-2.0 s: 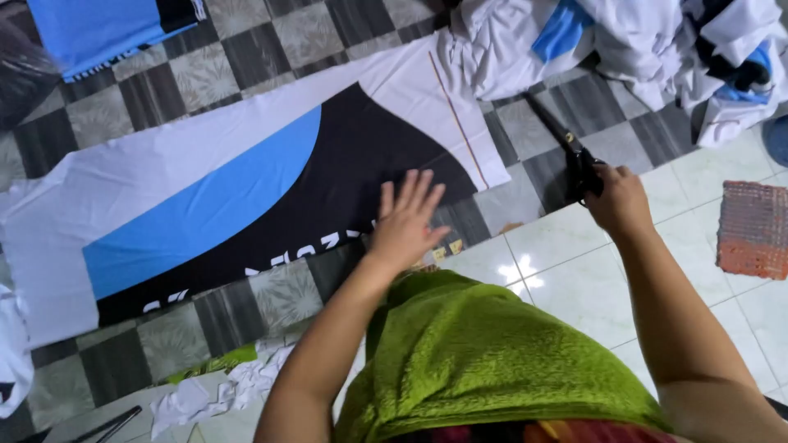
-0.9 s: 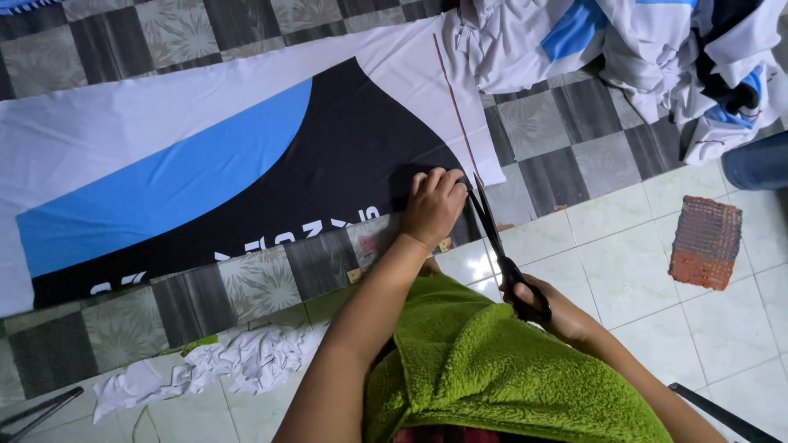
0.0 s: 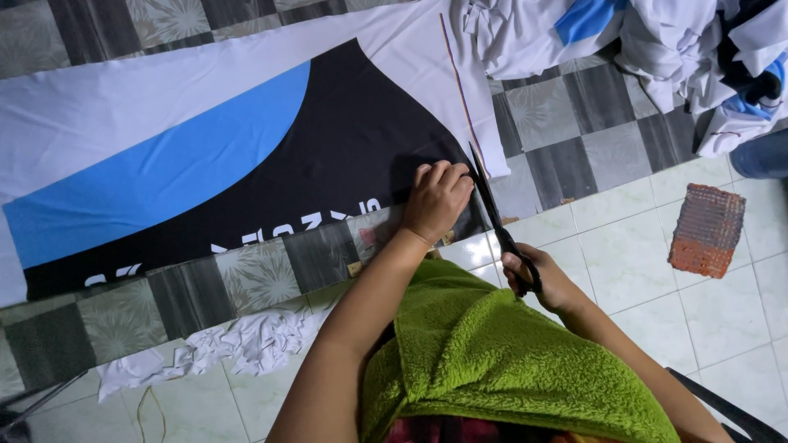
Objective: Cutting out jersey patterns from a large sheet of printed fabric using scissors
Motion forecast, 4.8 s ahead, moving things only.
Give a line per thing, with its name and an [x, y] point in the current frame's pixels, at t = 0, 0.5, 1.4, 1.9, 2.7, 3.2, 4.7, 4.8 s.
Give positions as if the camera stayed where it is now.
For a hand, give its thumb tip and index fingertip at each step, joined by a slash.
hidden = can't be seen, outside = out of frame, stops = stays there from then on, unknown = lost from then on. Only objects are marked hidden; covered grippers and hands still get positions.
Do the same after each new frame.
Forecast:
black tailor's scissors: [496, 221] [497, 226] [492, 204] [498, 203] [493, 183] [493, 179] [471, 146] [469, 144]
right hand: [497, 253]/[502, 273] [502, 260]/[508, 278] [493, 226]/[496, 248] [502, 230]/[512, 248] [502, 210]/[511, 225] [505, 206]/[518, 221] [484, 171]/[502, 188] [481, 169]/[500, 184]

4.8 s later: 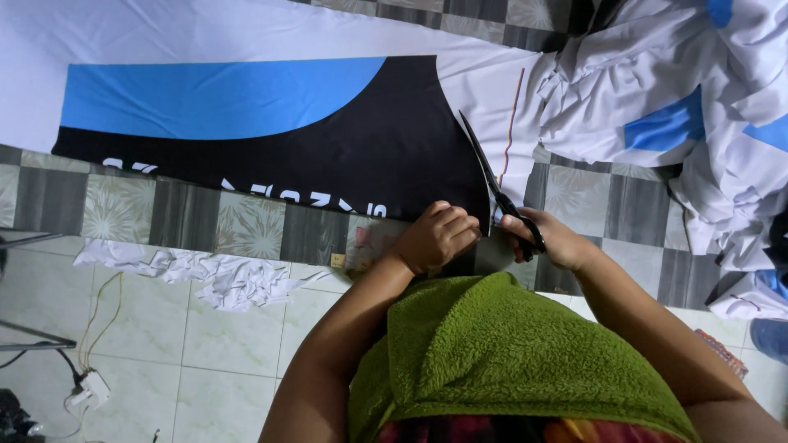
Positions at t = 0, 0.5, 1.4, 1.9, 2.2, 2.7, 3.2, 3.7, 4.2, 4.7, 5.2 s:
black tailor's scissors: [495, 190] [494, 180] [482, 156] [481, 156] [474, 142] [469, 140] [463, 127] [454, 119] [444, 109] [435, 101] [428, 98]
white, blue and black printed jersey fabric: [281, 113] [281, 112] [284, 107] [284, 105] [282, 104] [281, 102] [281, 103] [278, 102] [247, 83] [218, 69] [203, 65]
left hand: [481, 235]/[471, 235] [480, 235]/[475, 235] [480, 233]/[477, 232] [480, 231]/[476, 229] [479, 234]/[477, 232] [477, 234]/[476, 231] [476, 234]/[475, 232] [475, 233]/[475, 227] [438, 216]/[440, 205] [377, 124]/[383, 104] [308, 91]/[283, 40]
right hand: [495, 217]/[506, 239] [497, 210]/[509, 231] [484, 184]/[496, 202] [483, 185]/[495, 201] [476, 165]/[489, 187] [471, 168]/[481, 189] [462, 150]/[472, 171] [457, 142]/[469, 172] [446, 135]/[445, 158] [433, 122]/[431, 152] [422, 121]/[424, 151]

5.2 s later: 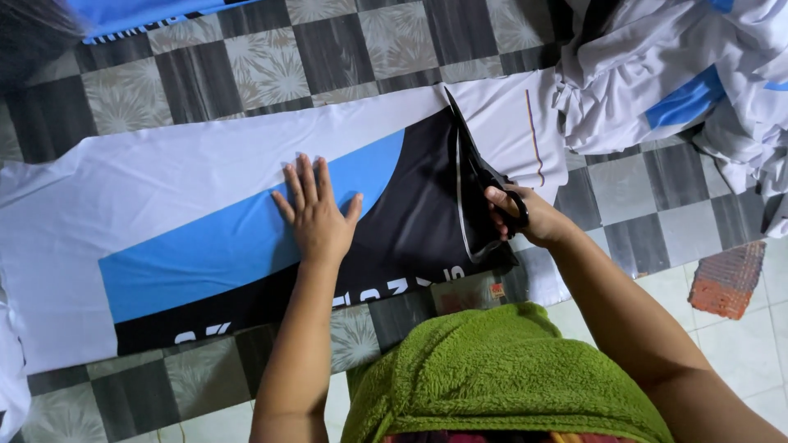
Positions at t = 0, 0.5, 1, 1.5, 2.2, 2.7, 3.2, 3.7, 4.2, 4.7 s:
black tailor's scissors: [478, 162] [473, 163] [471, 166] [468, 159] [473, 145] [564, 143] [583, 148] [491, 97] [531, 143] [541, 165]
white, blue and black printed jersey fabric: [281, 231] [277, 228] [275, 224] [274, 224] [274, 222] [297, 234] [349, 248] [351, 264] [339, 290] [327, 275]
left hand: [358, 197]/[320, 162] [358, 196]/[319, 160] [358, 196]/[319, 160] [357, 197]/[318, 161] [358, 196]/[320, 161] [439, 237]/[418, 213] [505, 270]/[466, 244] [490, 291]/[456, 267] [487, 358]/[469, 328] [321, 293]/[268, 311]
right hand: [483, 187]/[489, 209] [477, 189]/[484, 210] [470, 194]/[479, 213] [466, 184]/[471, 206] [477, 165]/[480, 189] [571, 191]/[608, 188] [606, 203]/[624, 180] [520, 147]/[523, 111] [572, 184]/[565, 142] [567, 215]/[564, 168]

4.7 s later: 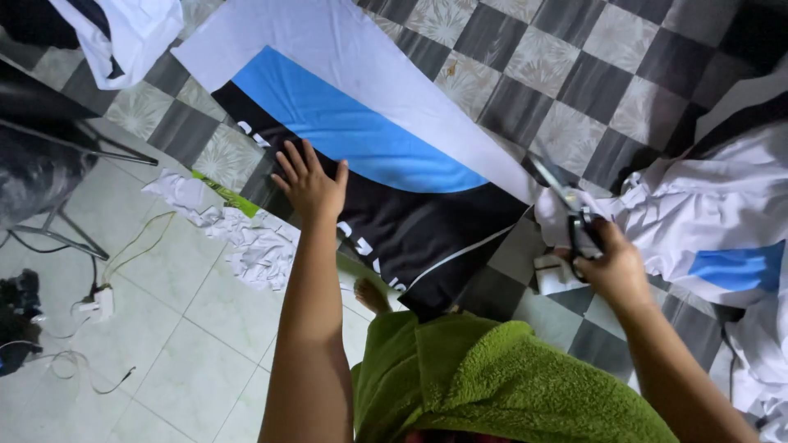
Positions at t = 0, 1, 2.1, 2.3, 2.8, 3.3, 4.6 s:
black tailor's scissors: [571, 203] [469, 203] [565, 272] [565, 270] [542, 246] [532, 235] [520, 224]
white, blue and black printed jersey fabric: [359, 140] [334, 131] [349, 121] [367, 138] [375, 154] stops
left hand: [344, 160]/[303, 140] [329, 48]/[305, 29] [481, 223]/[473, 208] [478, 219]/[473, 214] [473, 214]/[473, 212] stops
right hand: [560, 254]/[588, 223] [482, 248]/[489, 197] [613, 308]/[587, 315] [614, 302]/[585, 313] [566, 269]/[563, 285] [551, 255]/[559, 270] [538, 246]/[546, 262]

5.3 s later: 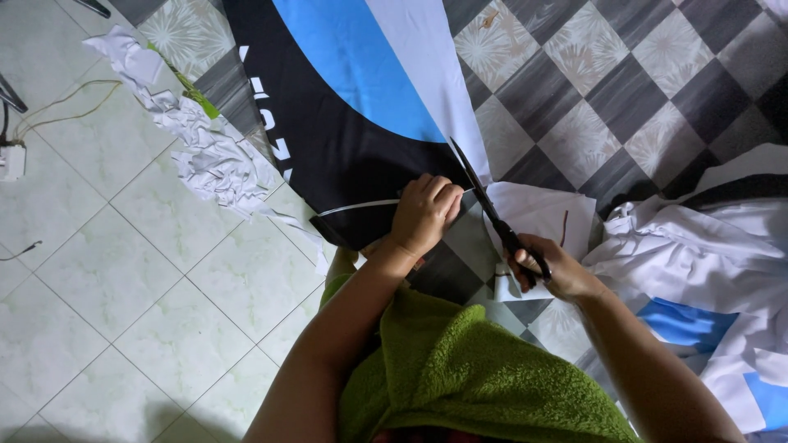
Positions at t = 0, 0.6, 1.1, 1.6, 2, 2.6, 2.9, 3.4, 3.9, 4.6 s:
black tailor's scissors: [495, 219] [487, 207] [480, 193] [479, 191] [471, 176] [457, 155] [458, 159] [447, 137] [443, 128] [432, 109]
white, blue and black printed jersey fabric: [364, 91] [362, 93] [359, 92] [357, 90] [356, 90] [354, 88] [354, 89] [349, 82] [347, 76] [340, 64]
right hand: [508, 250]/[508, 266] [493, 247]/[499, 259] [490, 221]/[490, 235] [485, 224]/[489, 237] [481, 201]/[482, 216] [467, 183]/[471, 203] [464, 192]/[472, 206] [459, 164]/[465, 182] [453, 150]/[456, 168] [441, 132]/[445, 153]

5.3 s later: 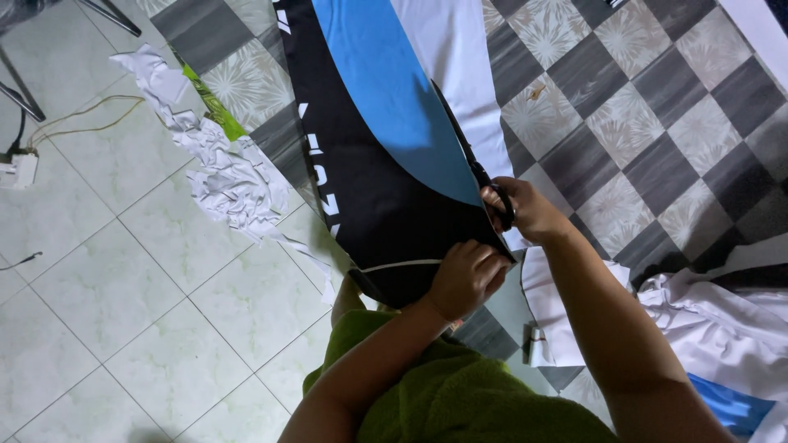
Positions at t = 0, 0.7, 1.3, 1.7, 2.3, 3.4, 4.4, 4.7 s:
black tailor's scissors: [473, 160] [468, 147] [459, 127] [453, 115] [445, 102] [433, 82] [492, 126] [594, 213]
white, blue and black printed jersey fabric: [399, 123] [398, 120] [397, 116] [397, 113] [395, 112] [395, 109] stops
left hand: [504, 263]/[506, 263] [504, 264]/[505, 261] [504, 265]/[506, 261] [505, 266]/[506, 262] [504, 266]/[506, 263] [502, 260]/[503, 261] [501, 264]/[501, 263] [485, 212]/[505, 199]
right hand: [479, 186]/[480, 201] [470, 174]/[476, 186] [463, 155]/[470, 168] [453, 138]/[463, 158] [445, 121]/[456, 145] [432, 102]/[445, 125] [494, 149]/[511, 166] [590, 247]/[591, 262]

